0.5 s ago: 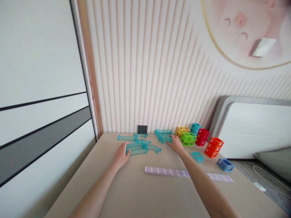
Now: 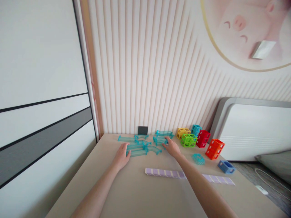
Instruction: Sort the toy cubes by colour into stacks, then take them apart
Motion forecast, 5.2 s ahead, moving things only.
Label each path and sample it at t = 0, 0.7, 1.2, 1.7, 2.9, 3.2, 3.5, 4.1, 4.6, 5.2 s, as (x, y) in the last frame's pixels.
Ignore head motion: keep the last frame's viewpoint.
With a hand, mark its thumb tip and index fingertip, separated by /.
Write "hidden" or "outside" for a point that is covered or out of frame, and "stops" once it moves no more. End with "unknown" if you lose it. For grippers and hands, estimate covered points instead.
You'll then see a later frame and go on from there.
translucent teal track piece: (160, 140) (139, 139) (136, 140) (136, 140) (127, 142) (116, 149) (117, 151) (119, 157) (121, 151) (121, 151)
translucent teal track piece: (164, 134) (164, 134) (164, 134) (163, 133) (134, 138) (137, 137) (137, 138) stops
green cube: (186, 142) (186, 142) (186, 142) (186, 142) (186, 142) (186, 142) (186, 142) (184, 143) (163, 138) (143, 151)
green cube: (192, 142) (192, 142) (192, 142) (192, 142) (192, 142) (192, 142) (192, 142) (180, 140) (169, 139) (144, 163)
green cube: (186, 137) (186, 137) (186, 137) (186, 137) (186, 137) (186, 137) (186, 137) (186, 137) (163, 135) (153, 151)
green cube: (193, 137) (193, 137) (193, 137) (193, 137) (193, 137) (193, 137) (193, 137) (182, 136) (171, 134) (152, 162)
left hand: (129, 150)/(130, 144) (129, 150)/(131, 141) (129, 149)/(128, 140) (128, 149)/(128, 141) (127, 145)/(126, 138) (110, 141)/(110, 137) (110, 144)/(112, 141) (114, 146)/(115, 144) (129, 147)/(129, 137) (144, 157)/(143, 149)
right hand: (163, 143)/(165, 139) (143, 139)/(146, 133) (162, 144)/(162, 142) (167, 138)/(165, 134) (132, 147)/(132, 142) (138, 139)/(139, 138) (141, 140)/(140, 136) (184, 137)/(189, 134) (169, 136)/(172, 132) (153, 153)/(150, 149)

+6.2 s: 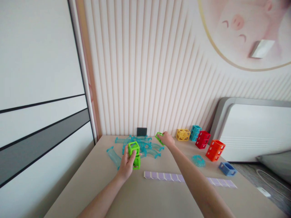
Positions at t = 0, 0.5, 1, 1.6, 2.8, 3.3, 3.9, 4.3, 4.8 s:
translucent teal ring piece: (198, 160) (198, 160) (198, 160) (198, 160) (198, 160) (198, 160) (198, 160) (184, 157) (180, 156)
green cube: (134, 148) (133, 149) (132, 148) (133, 149) (140, 156) (108, 154) stops
green cube: (136, 162) (135, 161) (135, 161) (135, 162) (141, 174) (146, 158) (146, 163) stops
green cube: (162, 142) (162, 141) (161, 141) (160, 142) (161, 148) stops
left hand: (136, 150)/(133, 146) (135, 149)/(133, 147) (135, 149)/(132, 146) (135, 149)/(133, 146) (142, 161)/(140, 147) (106, 148)/(108, 147) (107, 149)/(109, 150) (109, 151)/(110, 151) (112, 152)/(114, 147)

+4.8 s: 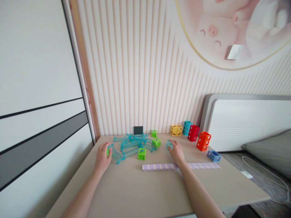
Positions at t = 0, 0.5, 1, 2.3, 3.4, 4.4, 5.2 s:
translucent teal ring piece: (170, 145) (159, 136) stops
yellow cube: (174, 128) (174, 128) (176, 126) (143, 140) (148, 142) (147, 146) (149, 141)
yellow cube: (179, 133) (179, 133) hidden (145, 150) (149, 153) (147, 161) (151, 152)
yellow cube: (180, 128) (180, 128) (181, 128) (135, 142) (140, 144) (139, 149) (133, 144)
yellow cube: (173, 133) (173, 133) hidden (136, 153) (138, 158) (133, 159) (126, 149)
left hand: (111, 148)/(112, 144) (120, 151)/(123, 147) (121, 153)/(124, 149) (138, 154)/(129, 139) (136, 154)/(138, 143) (132, 151)/(139, 149) (127, 147)/(131, 144)
right hand: (170, 146)/(169, 140) (168, 138)/(169, 134) (169, 131)/(170, 127) (148, 150)/(150, 141) (150, 146)/(146, 149) (148, 151)/(144, 147) (152, 146)/(148, 143)

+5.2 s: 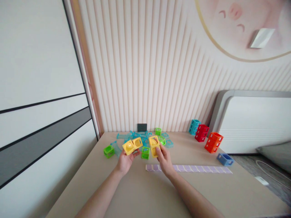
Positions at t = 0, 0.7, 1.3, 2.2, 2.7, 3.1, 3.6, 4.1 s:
yellow cube: (154, 141) (148, 129) (152, 126) (151, 127) (151, 127) (151, 129) (151, 130) (151, 132)
yellow cube: (156, 151) (152, 132) (154, 132) (155, 132) (156, 132) (154, 133) (151, 134) (138, 138)
yellow cube: (137, 143) (132, 140) (132, 141) (132, 141) (132, 141) (132, 141) (131, 139) (127, 137)
yellow cube: (129, 147) (123, 145) (123, 145) (123, 145) (123, 145) (123, 145) (123, 144) (121, 143)
left hand: (130, 146)/(134, 144) (125, 145)/(127, 143) (124, 144)/(127, 142) (125, 144)/(127, 143) (125, 145)/(127, 143) (125, 145)/(127, 144) (123, 143)/(127, 142) (121, 143)/(125, 140)
right hand: (156, 147)/(152, 142) (150, 127)/(150, 127) (152, 125)/(152, 126) unknown

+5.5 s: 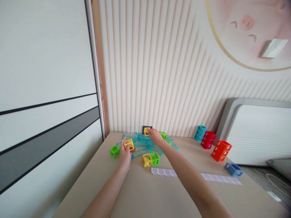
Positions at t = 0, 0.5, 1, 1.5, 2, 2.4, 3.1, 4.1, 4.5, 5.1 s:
yellow cube: (129, 145) (132, 144) (137, 146) stops
blue cube: (234, 170) (234, 170) (234, 170) (228, 167) (176, 161) (135, 141) (117, 138) (119, 140) stops
orange cube: (224, 145) (224, 145) (224, 145) (224, 145) (224, 145) (224, 145) (222, 145) (134, 135) stops
orange cube: (221, 151) (221, 151) (221, 151) (221, 151) (221, 151) (221, 151) (218, 150) (163, 147) (162, 148) (151, 156)
orange cube: (218, 157) (218, 157) (218, 157) (218, 157) (218, 157) (218, 157) (215, 155) (169, 149) (167, 151) (159, 158)
left hand: (130, 143)/(126, 137) (136, 146)/(130, 137) (140, 150)/(141, 141) (137, 153)/(140, 142) (155, 162)/(159, 148) (134, 144)/(135, 137) (119, 138)/(118, 135) (136, 135)/(137, 130) (137, 133)/(137, 128) (149, 159)/(153, 147)
right hand: (149, 133)/(146, 132) (151, 142)/(147, 139) (200, 158)/(196, 153) (230, 167)/(225, 165) (179, 165)/(176, 164) (172, 157)/(168, 149) (216, 149)/(218, 151) (166, 151)/(167, 142) (165, 153)/(165, 142) (158, 164)/(159, 149)

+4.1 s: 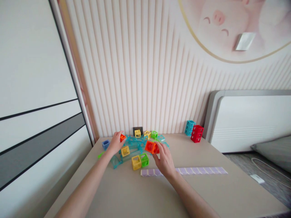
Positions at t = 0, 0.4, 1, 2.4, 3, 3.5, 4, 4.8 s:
orange cube: (150, 147) (149, 148) (138, 159) (125, 169) hidden hidden (126, 162) hidden
orange cube: (156, 149) (154, 151) (146, 159) (135, 148) stops
red cube: (198, 129) (198, 129) (198, 129) (198, 129) (198, 131) (161, 129) (131, 151) (126, 158)
red cube: (197, 134) (197, 134) (197, 134) (197, 134) (196, 136) (168, 129) (141, 151) (140, 154)
red cube: (195, 139) (195, 139) (195, 139) (195, 139) (194, 140) (175, 130) (150, 151) (150, 158)
left hand: (124, 138)/(125, 133) (126, 136)/(126, 130) (136, 162)/(140, 149) (127, 171)/(134, 159) (131, 177)/(141, 165) (135, 161)/(141, 150) unknown
right hand: (153, 152)/(154, 142) (153, 153)/(152, 142) (145, 166)/(145, 150) (143, 147)/(140, 141) (196, 133)/(200, 128) (173, 130)/(176, 131) (145, 154)/(144, 150) (142, 159)/(140, 155)

